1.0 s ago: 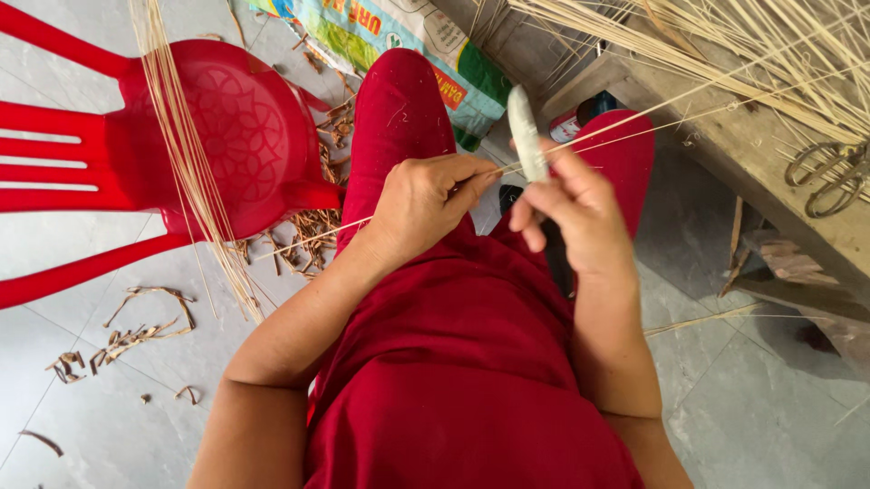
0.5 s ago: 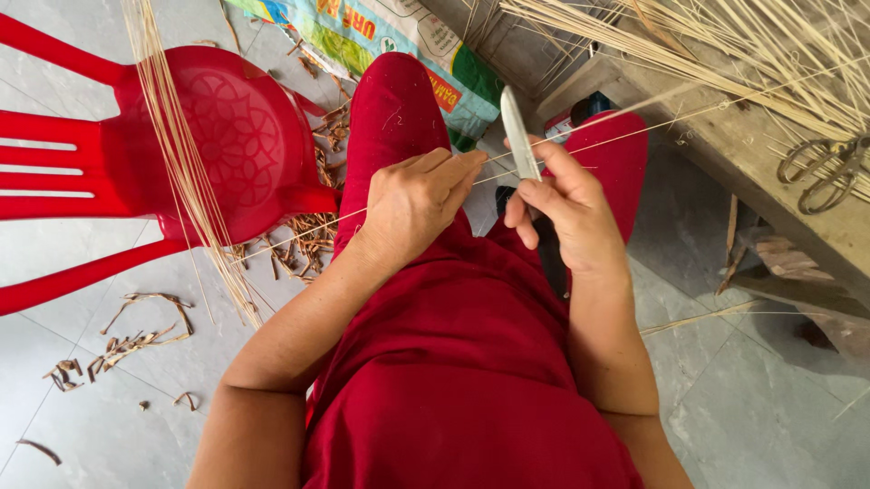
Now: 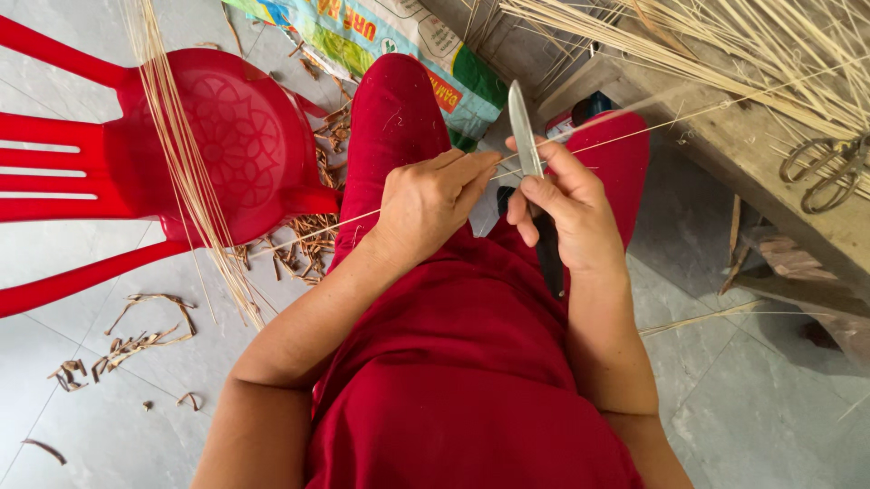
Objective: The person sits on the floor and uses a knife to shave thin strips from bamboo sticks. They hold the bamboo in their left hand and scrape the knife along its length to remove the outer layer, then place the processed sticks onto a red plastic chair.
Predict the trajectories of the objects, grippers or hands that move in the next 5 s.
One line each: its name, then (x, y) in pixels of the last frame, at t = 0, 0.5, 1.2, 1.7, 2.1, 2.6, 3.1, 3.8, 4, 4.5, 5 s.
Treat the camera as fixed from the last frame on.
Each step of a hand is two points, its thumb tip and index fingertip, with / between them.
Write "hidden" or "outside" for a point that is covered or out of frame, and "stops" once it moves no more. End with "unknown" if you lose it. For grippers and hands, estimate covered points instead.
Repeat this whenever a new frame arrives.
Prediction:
black-handled knife: (534, 185) (552, 182) (571, 177) (561, 179) (556, 175) (583, 168) (577, 164) (561, 171) (590, 174) (574, 178) (566, 177)
long bamboo stick: (564, 134) (582, 127) (624, 111) (620, 114) (596, 115) (634, 84) (636, 85) (584, 109) (563, 103) (184, 180) (198, 223)
thin bamboo shaving strip: (652, 128) (664, 128) (672, 123) (667, 124) (665, 124) (675, 118) (678, 120) (639, 124) (613, 148) (566, 166) (560, 165)
left hand: (488, 175)/(490, 156) (480, 186)/(490, 172) (482, 188)/(497, 203) (498, 180)/(505, 170) (479, 180)/(489, 160) (485, 179)/(499, 165) (487, 180)/(503, 186) (481, 186)/(489, 184) (454, 184)/(469, 177) (193, 195)/(185, 178) (201, 253)/(195, 247)
right hand: (532, 177)/(520, 141) (549, 170)/(538, 137) (563, 173)/(552, 143) (554, 176)/(543, 134) (547, 162)/(537, 135) (581, 159)/(575, 114) (570, 157)/(561, 123) (559, 152)/(553, 112) (592, 159)/(591, 116) (575, 158)/(566, 129) (564, 157)/(553, 134)

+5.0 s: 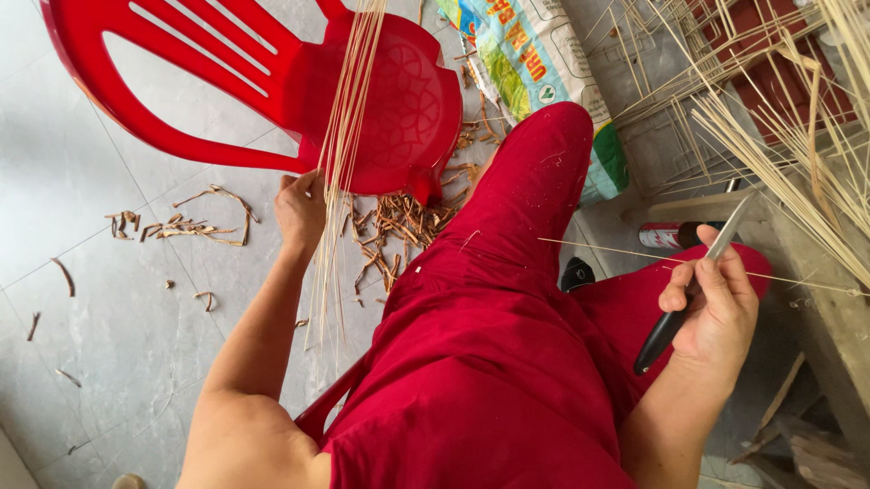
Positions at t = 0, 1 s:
left hand: (319, 176)/(316, 169) (322, 196)/(304, 184)

